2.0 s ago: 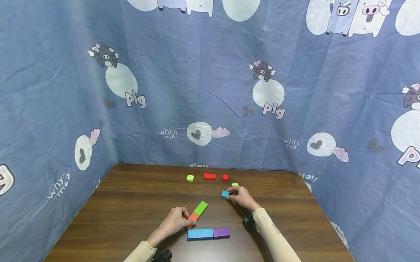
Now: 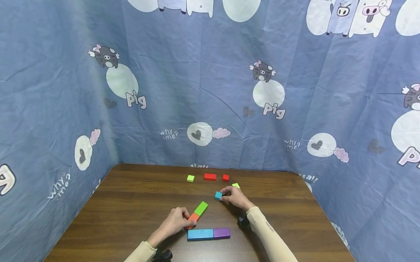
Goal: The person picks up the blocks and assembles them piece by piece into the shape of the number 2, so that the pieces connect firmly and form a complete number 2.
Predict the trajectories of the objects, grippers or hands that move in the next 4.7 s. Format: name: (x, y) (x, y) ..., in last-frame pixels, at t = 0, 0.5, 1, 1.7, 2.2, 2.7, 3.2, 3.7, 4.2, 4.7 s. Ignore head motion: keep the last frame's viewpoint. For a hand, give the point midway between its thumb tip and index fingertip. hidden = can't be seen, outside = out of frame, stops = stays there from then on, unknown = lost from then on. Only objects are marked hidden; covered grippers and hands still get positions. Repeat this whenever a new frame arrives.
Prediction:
small blue square block: (219, 195) (214, 196) (210, 198) stops
right hand: (214, 195) (210, 196) (206, 198) (204, 199) (204, 199) (204, 199) (204, 199) (205, 198) (210, 198) (218, 192)

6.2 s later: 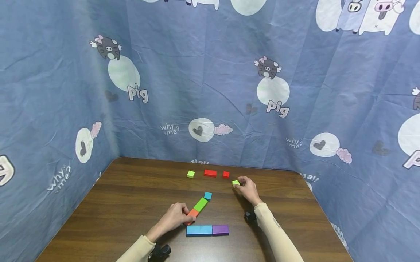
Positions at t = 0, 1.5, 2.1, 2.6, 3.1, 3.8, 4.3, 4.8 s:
small lime green square block: (236, 183) (233, 184) (231, 185) (231, 185) (230, 185) (225, 186) (222, 186) (218, 187)
right hand: (230, 182) (227, 183) (226, 184) (227, 185) (226, 185) (220, 185) (218, 185) (215, 186)

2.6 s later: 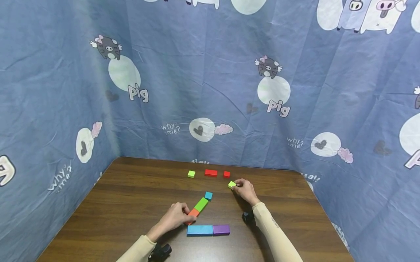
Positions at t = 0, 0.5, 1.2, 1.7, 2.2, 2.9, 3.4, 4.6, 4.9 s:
small lime green square block: (232, 185) (230, 185) (225, 186) (223, 186) (219, 186) (214, 187) (213, 187) stops
right hand: (227, 185) (226, 185) (221, 185) (218, 185) (215, 185) (211, 186) (209, 186) stops

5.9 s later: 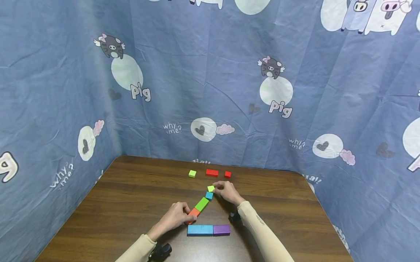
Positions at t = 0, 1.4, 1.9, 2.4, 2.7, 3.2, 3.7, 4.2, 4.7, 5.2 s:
right hand: (207, 187) (208, 187) (214, 185) (219, 182) (221, 179) (224, 175) (224, 171) (224, 172) stops

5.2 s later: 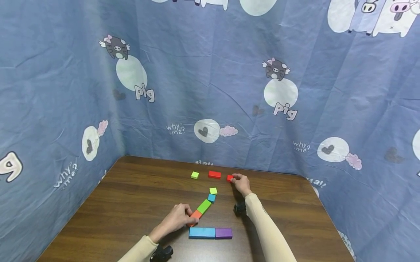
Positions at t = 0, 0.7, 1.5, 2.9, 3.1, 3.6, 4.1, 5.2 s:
small red square block: (230, 178) (227, 180) (224, 181) (217, 182) (216, 182) (215, 182) (213, 183) (211, 184)
right hand: (225, 177) (223, 179) (220, 181) (214, 181) (213, 181) (212, 181) (210, 182) (208, 183)

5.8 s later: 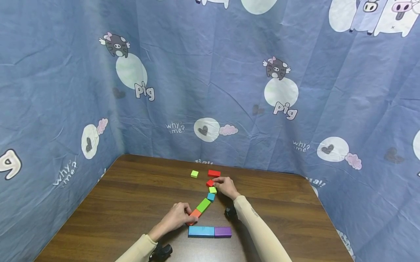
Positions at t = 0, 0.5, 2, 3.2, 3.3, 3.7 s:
left hand: (188, 216) (188, 217) (188, 216) (187, 193) (190, 191) (197, 182)

